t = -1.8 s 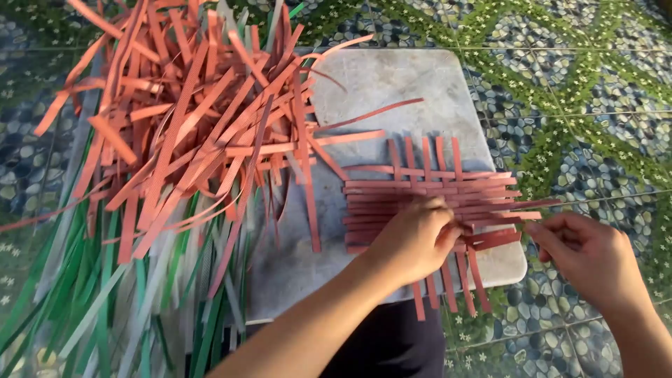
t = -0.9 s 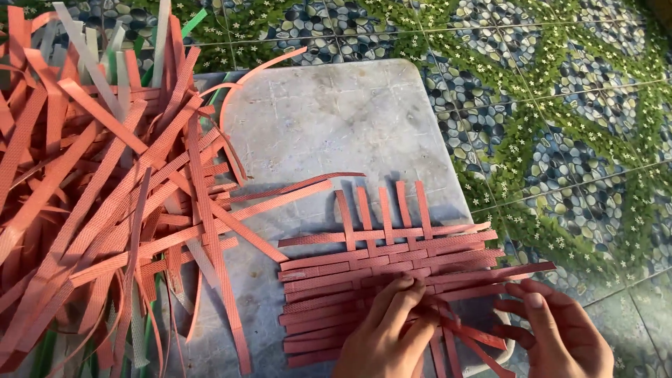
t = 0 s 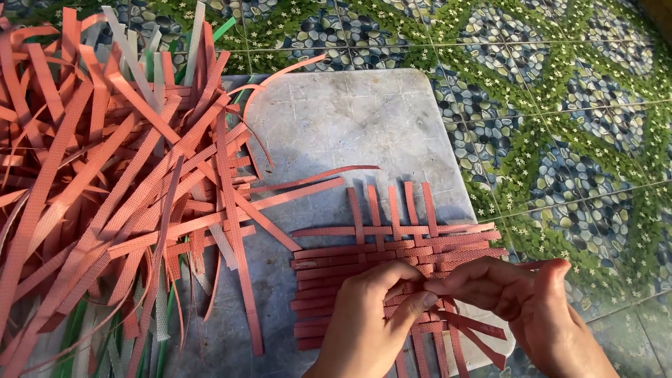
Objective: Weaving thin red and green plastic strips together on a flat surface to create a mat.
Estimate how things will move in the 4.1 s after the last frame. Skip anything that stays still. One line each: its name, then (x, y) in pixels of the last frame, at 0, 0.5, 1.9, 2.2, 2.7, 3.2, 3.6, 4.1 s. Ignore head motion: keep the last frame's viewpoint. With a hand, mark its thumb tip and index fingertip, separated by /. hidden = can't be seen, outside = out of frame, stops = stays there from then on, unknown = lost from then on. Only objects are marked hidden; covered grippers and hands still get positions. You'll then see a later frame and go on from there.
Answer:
red woven strip mat: (399, 275) (401, 279) (404, 281) (402, 279) (410, 288) (406, 279) stops
left hand: (433, 294)/(428, 291) (420, 315)/(412, 308) (412, 311)/(422, 305) (410, 310)/(422, 304) (435, 300)/(434, 318) (443, 312)/(445, 302) (432, 323)/(450, 310) (430, 331)/(445, 298)
right hand: (564, 265)/(446, 284) (435, 293)/(457, 292) (440, 290)/(456, 293) (439, 287)/(463, 286) (638, 297)/(560, 295) (494, 311)/(486, 304) (500, 315)/(498, 309) (511, 321)/(523, 307)

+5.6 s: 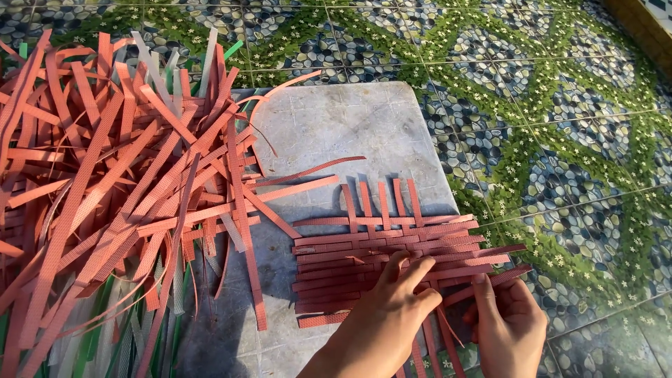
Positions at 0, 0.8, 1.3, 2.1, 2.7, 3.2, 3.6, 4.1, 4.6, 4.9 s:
left hand: (405, 312)/(431, 304) (406, 309)/(438, 297) (406, 311)/(438, 292) (420, 323)/(431, 288) (408, 314)/(421, 303) (422, 330)/(444, 299) (432, 347)/(437, 298) (424, 326)/(428, 290) stops
right hand: (481, 275)/(477, 300) (486, 297)/(472, 286) (470, 300)/(465, 284) (490, 298)/(483, 283) (466, 308)/(495, 277) (514, 307)/(511, 296) (523, 307)/(501, 292) (467, 317)/(460, 297) (495, 328)/(533, 293) (511, 339)/(538, 320)

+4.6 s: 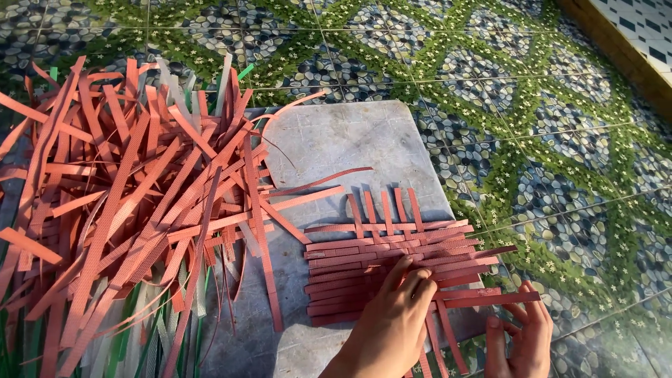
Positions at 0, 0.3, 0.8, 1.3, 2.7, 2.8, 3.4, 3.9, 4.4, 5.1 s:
left hand: (426, 318)/(433, 284) (427, 318)/(435, 288) (413, 320)/(448, 290) (440, 317)/(442, 295) (439, 305)/(439, 283) (436, 307)/(438, 283) (441, 309)/(440, 282) (435, 307)/(437, 276) (412, 257)/(413, 278) (407, 257)/(399, 281)
right hand: (494, 321)/(526, 287) (509, 331)/(532, 313) (522, 321)/(539, 303) (500, 294)/(488, 292) (527, 281)/(522, 266) (510, 265)/(502, 255) (547, 262)/(525, 257) (501, 245)/(456, 238) (467, 257)/(459, 245) (419, 309)/(444, 263)

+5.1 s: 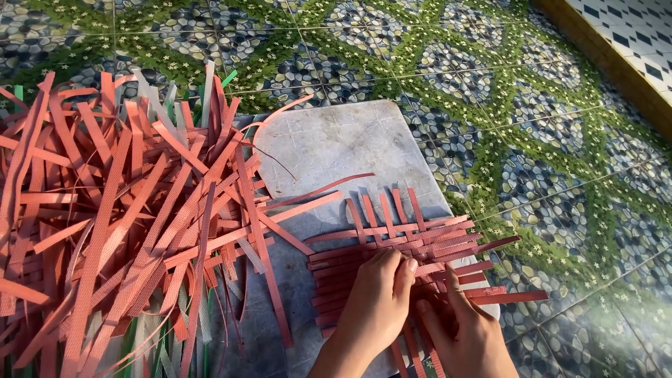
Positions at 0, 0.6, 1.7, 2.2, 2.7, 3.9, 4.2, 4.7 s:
red woven strip mat: (399, 273) (400, 274) (404, 259) (384, 257) (393, 266) (397, 267) (396, 267) (386, 272)
right hand: (424, 310)/(445, 262) (420, 308)/(433, 263) (410, 288)/(423, 259) (397, 275)/(409, 287) outside (567, 316)/(549, 293) (566, 295)/(593, 273) (518, 305)/(507, 287)

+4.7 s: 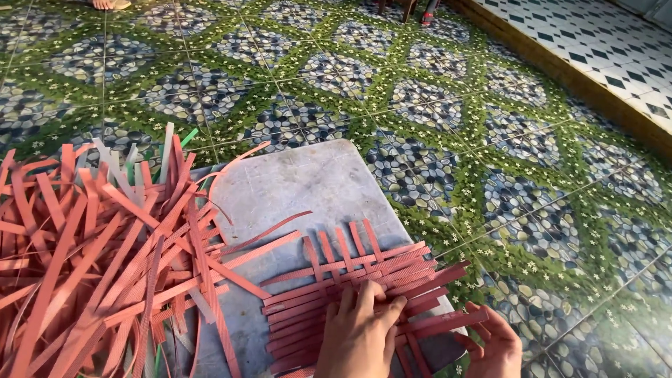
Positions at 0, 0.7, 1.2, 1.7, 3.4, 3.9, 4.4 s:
red woven strip mat: (355, 307) (354, 302) (355, 302) (355, 304) (370, 282) (378, 279) (359, 294)
left hand: (392, 334)/(401, 306) (387, 335)/(403, 303) (409, 327)/(404, 310) (408, 322)/(407, 310) unknown
right hand: (493, 328)/(481, 309) (456, 332)/(446, 320) (430, 330)/(419, 325) (438, 334)/(433, 301) (382, 291)/(387, 281) (403, 284)/(389, 283) (448, 295)/(416, 288)

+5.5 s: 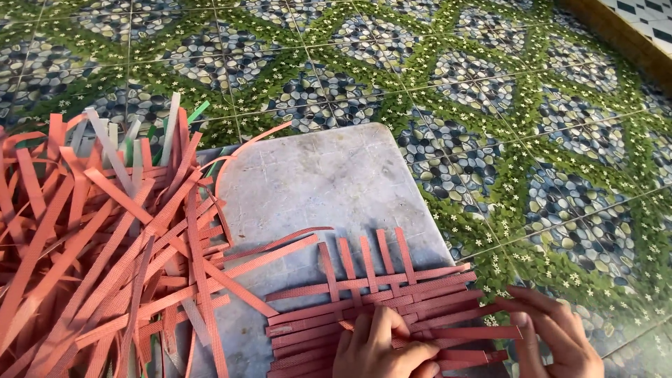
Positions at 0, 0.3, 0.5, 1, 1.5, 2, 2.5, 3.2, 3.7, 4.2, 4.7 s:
red woven strip mat: (378, 328) (376, 327) (376, 329) (380, 331) (380, 335) (375, 341) (382, 352) (382, 360) (381, 349) (371, 332) (377, 327)
left hand: (437, 365)/(434, 347) (432, 354)/(422, 347) (438, 366)/(426, 327) (437, 372)/(428, 329) (434, 367)/(428, 339) (430, 371)/(414, 346) (437, 360)/(413, 345) (418, 330)/(413, 326) (409, 332)/(403, 352) (404, 330)/(393, 331) (392, 316)/(371, 330)
right hand: (519, 309)/(495, 302) (496, 328)/(484, 307) (490, 323)/(485, 309) (490, 313)/(485, 300) (557, 284)/(475, 299) (545, 272)/(440, 300) (444, 279)/(507, 333) (448, 313)/(429, 324) (431, 322)/(424, 301) (423, 324)/(427, 299) (425, 326)/(433, 307)

